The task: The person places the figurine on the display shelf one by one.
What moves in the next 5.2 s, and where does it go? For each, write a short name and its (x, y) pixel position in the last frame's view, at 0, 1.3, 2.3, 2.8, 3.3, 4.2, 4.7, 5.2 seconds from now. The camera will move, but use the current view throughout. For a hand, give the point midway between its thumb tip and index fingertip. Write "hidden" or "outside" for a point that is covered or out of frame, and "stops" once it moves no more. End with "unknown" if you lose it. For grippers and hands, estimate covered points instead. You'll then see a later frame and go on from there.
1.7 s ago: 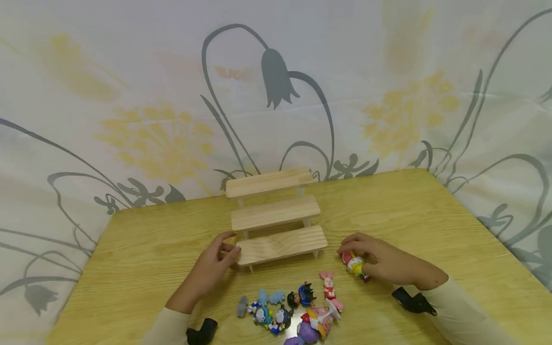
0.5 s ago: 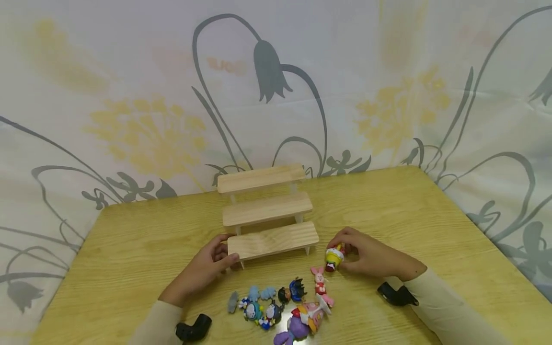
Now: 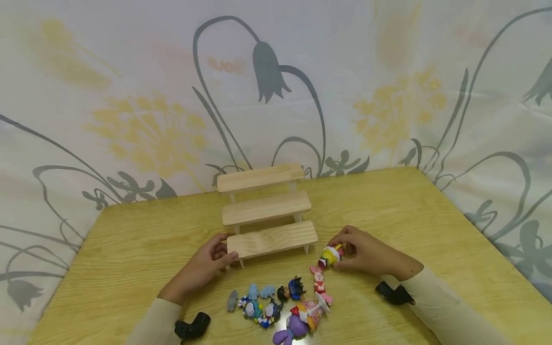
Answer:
pink bear figurine in yellow outfit: (332, 255) (333, 245) (333, 235) (331, 233) (325, 230) (283, 182) (265, 170) (249, 166)
right hand: (331, 255) (332, 251) (330, 236) (330, 234) (323, 230) (281, 183) (263, 176) (249, 173)

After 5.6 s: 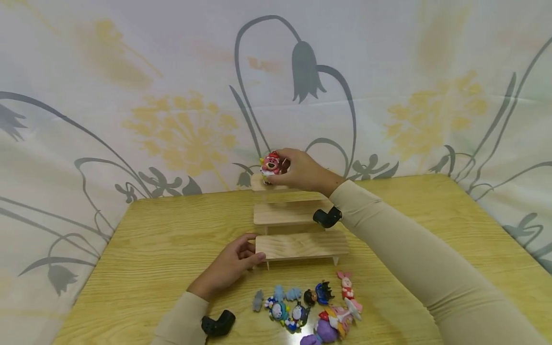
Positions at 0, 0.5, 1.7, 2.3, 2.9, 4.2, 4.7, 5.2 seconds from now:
right hand: (270, 173) (265, 174) (284, 156) (304, 178) (321, 237) (320, 280) (316, 286) (316, 292)

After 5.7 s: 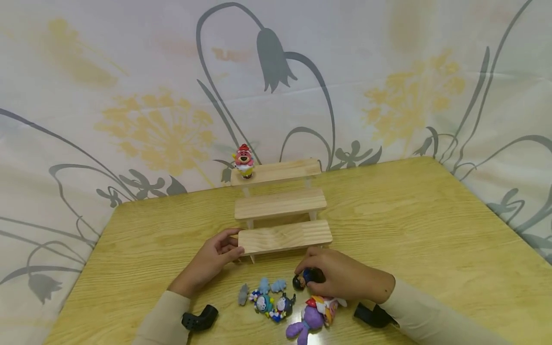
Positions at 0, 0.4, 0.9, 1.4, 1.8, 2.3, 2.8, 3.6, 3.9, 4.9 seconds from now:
toy man in blue and black: (305, 278) (305, 278) (307, 278) (307, 278) (307, 278) (308, 277) (306, 273) (305, 256) (305, 249) (304, 231)
right hand: (302, 279) (303, 279) (304, 280) (303, 280) (304, 281) (304, 280) (301, 275) (301, 258) (301, 251) (298, 234)

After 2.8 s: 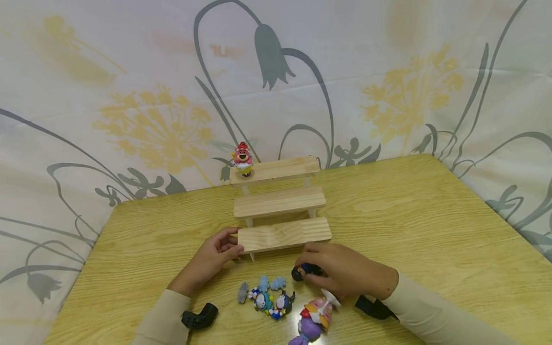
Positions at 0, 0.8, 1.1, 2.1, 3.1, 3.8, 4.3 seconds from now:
toy man in blue and black: (305, 271) (304, 254) (305, 247) (302, 230) (289, 221) (285, 195) (276, 169)
right hand: (300, 273) (300, 256) (300, 249) (297, 233) (285, 222) (282, 193) (277, 170)

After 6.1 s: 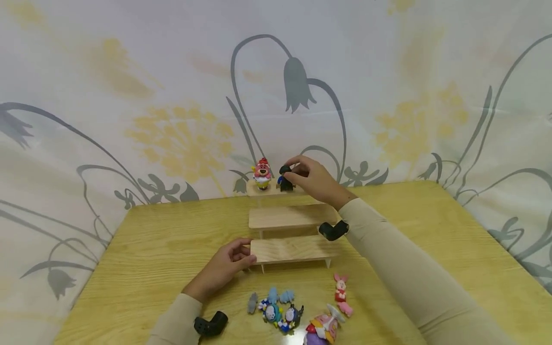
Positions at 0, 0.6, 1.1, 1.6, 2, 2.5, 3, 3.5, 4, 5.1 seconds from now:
purple rabbit figurine: (321, 330) (321, 330) (321, 330) (321, 330) (321, 330) (320, 333) (320, 333) (319, 334) (318, 333) (326, 280)
right hand: (286, 170) (304, 171) (311, 228) (321, 261) (318, 310) (317, 335) (315, 338) (313, 337) (316, 333) (321, 281)

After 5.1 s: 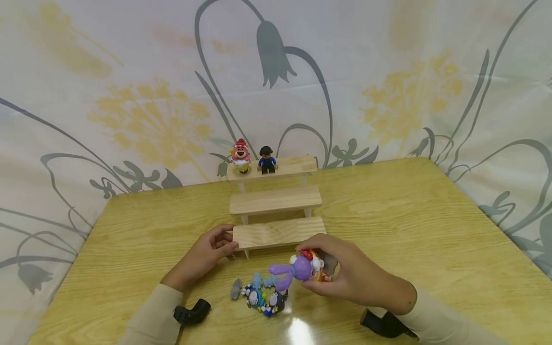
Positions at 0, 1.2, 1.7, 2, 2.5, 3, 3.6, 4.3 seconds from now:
purple rabbit figurine: (306, 267) (333, 231) (332, 225) (327, 223) (316, 184) (311, 159) (301, 149) (296, 149)
right hand: (301, 268) (322, 221) (324, 219) (321, 213) (310, 182) (307, 156) (300, 143) (296, 144)

